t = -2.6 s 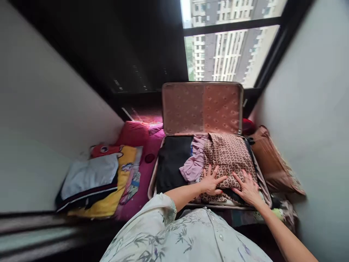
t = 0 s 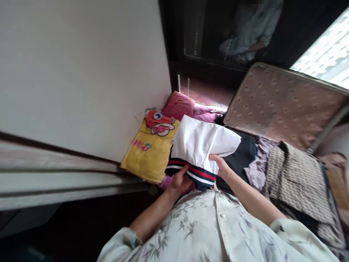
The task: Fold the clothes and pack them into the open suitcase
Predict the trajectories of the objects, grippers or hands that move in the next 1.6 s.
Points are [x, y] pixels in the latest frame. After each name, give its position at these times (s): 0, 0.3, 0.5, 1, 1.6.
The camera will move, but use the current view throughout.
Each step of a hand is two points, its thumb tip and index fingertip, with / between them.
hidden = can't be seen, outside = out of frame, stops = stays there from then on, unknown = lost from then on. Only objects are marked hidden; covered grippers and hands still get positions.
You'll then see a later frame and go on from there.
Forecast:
white and navy garment with striped hem: [201, 151] [248, 161] [262, 169] [272, 173] [263, 171]
left hand: [190, 162]/[197, 163] [238, 171]/[240, 171] [256, 184]/[251, 186] [262, 174]/[259, 157] [253, 187]/[251, 171]
right hand: [208, 159]/[204, 155] [257, 165]/[251, 161] [273, 174]/[270, 169] [267, 174]/[273, 161] [261, 186]/[259, 175]

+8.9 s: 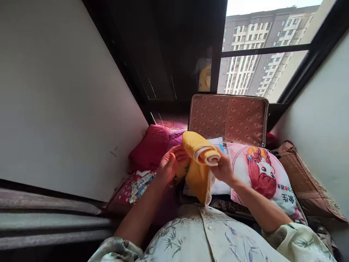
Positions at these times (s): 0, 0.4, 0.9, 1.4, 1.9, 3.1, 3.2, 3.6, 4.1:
yellow cartoon blanket: [199, 164] [181, 174] [228, 156] [232, 173] [230, 179] [229, 181] stops
right hand: [202, 162]/[201, 149] [194, 171]/[182, 149] [304, 144]/[307, 138] unknown

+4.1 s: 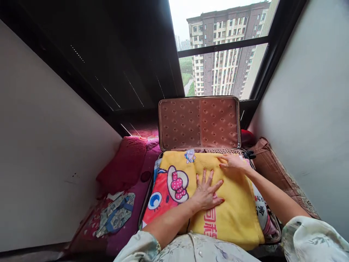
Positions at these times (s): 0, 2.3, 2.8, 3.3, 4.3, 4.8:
black suitcase with brown lining: [203, 154] hidden [208, 196] [206, 201] [202, 200] [203, 197]

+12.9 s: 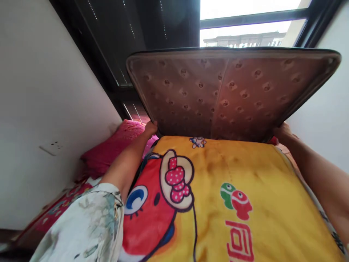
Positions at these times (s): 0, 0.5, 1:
black suitcase with brown lining: [224, 120] [212, 129] [210, 130]
right hand: [269, 127]/[272, 122] [255, 134]/[260, 124] [255, 133]/[256, 133]

